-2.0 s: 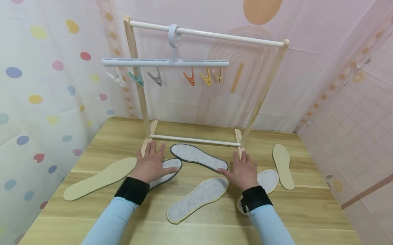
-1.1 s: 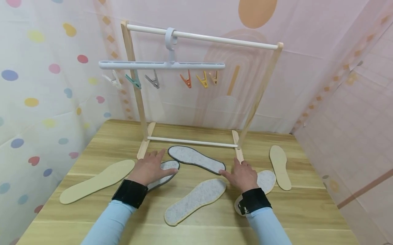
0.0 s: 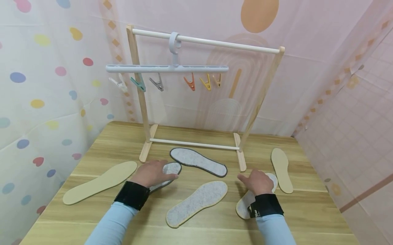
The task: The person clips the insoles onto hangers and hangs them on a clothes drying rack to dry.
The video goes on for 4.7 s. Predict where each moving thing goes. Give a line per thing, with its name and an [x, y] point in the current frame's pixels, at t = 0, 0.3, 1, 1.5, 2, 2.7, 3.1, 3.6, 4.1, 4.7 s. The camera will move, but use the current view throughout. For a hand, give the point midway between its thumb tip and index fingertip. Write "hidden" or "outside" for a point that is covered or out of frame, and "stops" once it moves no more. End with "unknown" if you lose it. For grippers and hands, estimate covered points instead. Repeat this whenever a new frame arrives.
right hand: [235, 180] [239, 181] [249, 185] [252, 186] [251, 188] [251, 187] [255, 183] stops

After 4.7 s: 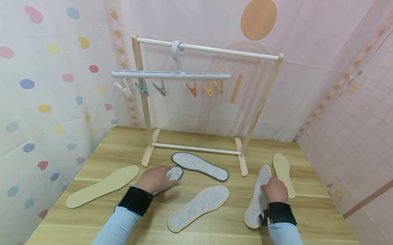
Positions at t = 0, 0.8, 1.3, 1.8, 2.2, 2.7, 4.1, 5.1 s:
grey felt insole with yellow edge: [258, 196] [257, 193] [256, 190] [254, 187] [252, 184] [249, 182] [236, 172] [231, 170]
left hand: [167, 175] [167, 174] [166, 174] [166, 173] [165, 173] [165, 173] [162, 168] [155, 154]
right hand: [257, 185] [254, 180] [252, 177] [250, 174] [248, 172] [244, 171] [230, 163] [225, 159]

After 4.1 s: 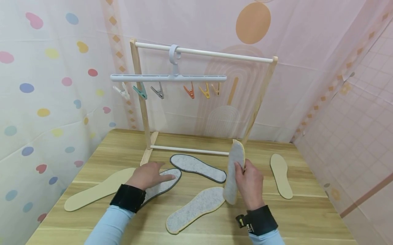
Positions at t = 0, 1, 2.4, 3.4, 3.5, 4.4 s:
grey felt insole with yellow edge: [234, 172] [228, 171] [226, 168] [219, 165] stops
left hand: [161, 170] [153, 156] [137, 137] [119, 117] [119, 115] [111, 95]
right hand: [228, 163] [222, 160] [219, 157] [212, 156] [212, 156] [209, 153]

